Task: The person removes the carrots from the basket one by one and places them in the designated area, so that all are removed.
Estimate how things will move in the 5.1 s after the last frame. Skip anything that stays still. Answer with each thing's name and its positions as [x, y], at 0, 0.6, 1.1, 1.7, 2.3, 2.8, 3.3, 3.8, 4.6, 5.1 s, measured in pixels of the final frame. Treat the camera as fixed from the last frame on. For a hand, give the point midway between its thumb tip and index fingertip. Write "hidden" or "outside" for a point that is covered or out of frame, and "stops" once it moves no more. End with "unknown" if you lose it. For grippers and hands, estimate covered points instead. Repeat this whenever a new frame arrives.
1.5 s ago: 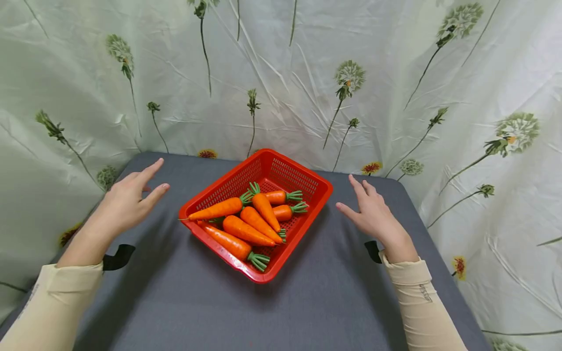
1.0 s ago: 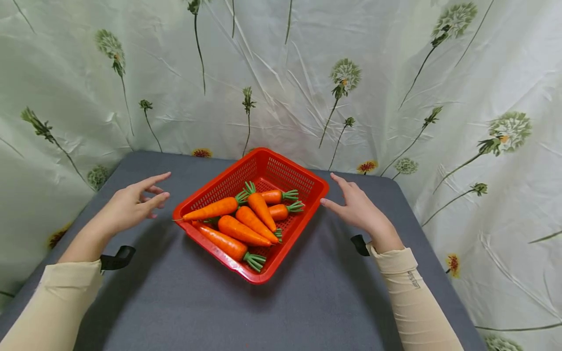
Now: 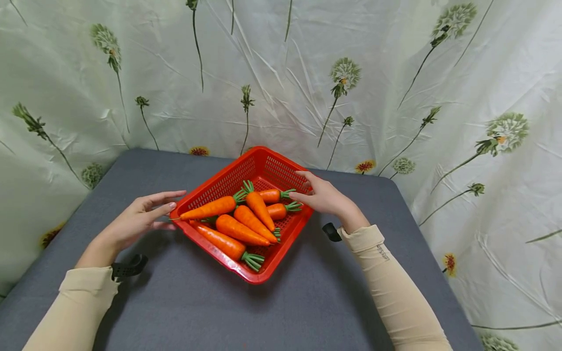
short orange carrot with green top: [259, 209] [259, 209] [259, 209] [259, 209] [259, 208] [259, 209] [260, 209] [265, 200] [286, 184] [302, 181]
right hand: [291, 183] [282, 183] [272, 187] [257, 192] [252, 197] [250, 200] [251, 200] [258, 189] [280, 172] [298, 169]

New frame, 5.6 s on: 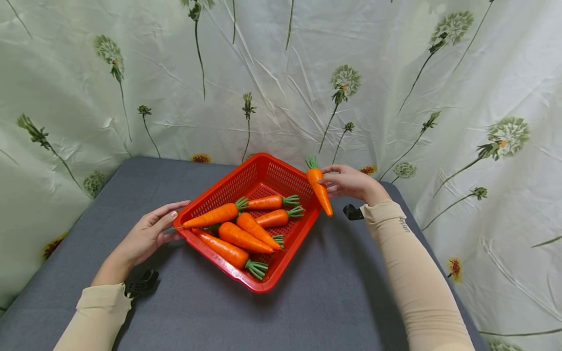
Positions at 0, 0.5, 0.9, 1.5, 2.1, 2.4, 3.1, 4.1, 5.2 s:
short orange carrot with green top: [320, 189] [333, 192] [340, 199] [341, 210] [338, 220] [338, 221] [337, 223] [344, 223] [346, 222]
right hand: [317, 177] [329, 180] [338, 188] [339, 202] [337, 211] stops

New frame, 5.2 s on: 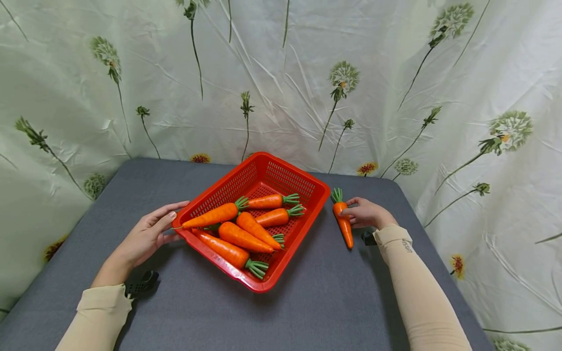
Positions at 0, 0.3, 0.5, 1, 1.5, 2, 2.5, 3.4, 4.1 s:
short orange carrot with green top: [342, 221] [342, 222] [328, 222] stops
right hand: [341, 210] [343, 207] [346, 202] [342, 191] [327, 186] [315, 186] [295, 188] [262, 199] [248, 211]

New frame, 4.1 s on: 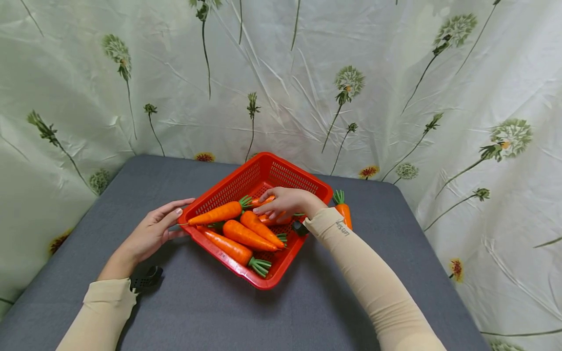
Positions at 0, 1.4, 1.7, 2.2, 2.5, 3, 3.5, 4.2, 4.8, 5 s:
orange carrot with green top: [259, 228] [259, 230] [260, 230] [267, 227] [270, 226] [275, 225] [280, 225] [287, 222] [288, 214] [288, 213]
right hand: [253, 209] [245, 221] [245, 221] [251, 220] [255, 220] [260, 219] [266, 220] [272, 214] [274, 205] [274, 202]

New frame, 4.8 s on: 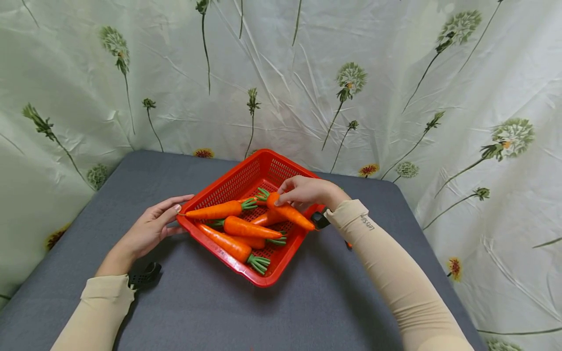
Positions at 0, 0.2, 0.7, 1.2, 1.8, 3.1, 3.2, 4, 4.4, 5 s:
orange carrot with green top: [288, 212] [287, 210] [287, 207] [290, 204] [296, 203] [316, 201] [317, 201] [338, 206] [351, 200] [362, 204]
right hand: [274, 202] [274, 199] [276, 193] [281, 190] [289, 187] [312, 185] [314, 184] [334, 184] [349, 184] [362, 188]

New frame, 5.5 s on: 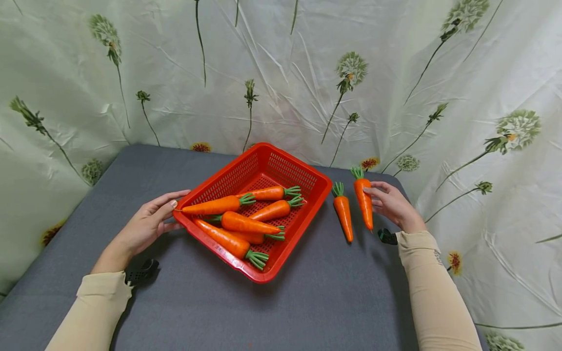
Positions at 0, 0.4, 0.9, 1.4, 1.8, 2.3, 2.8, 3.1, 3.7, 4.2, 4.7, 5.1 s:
orange carrot with green top: [364, 202] [363, 205] [362, 210] [359, 214] stops
right hand: [365, 187] [363, 191] [361, 197] [359, 200] [358, 201] [356, 202] [358, 202] [359, 203] [359, 202] [365, 194] [358, 180] [338, 176]

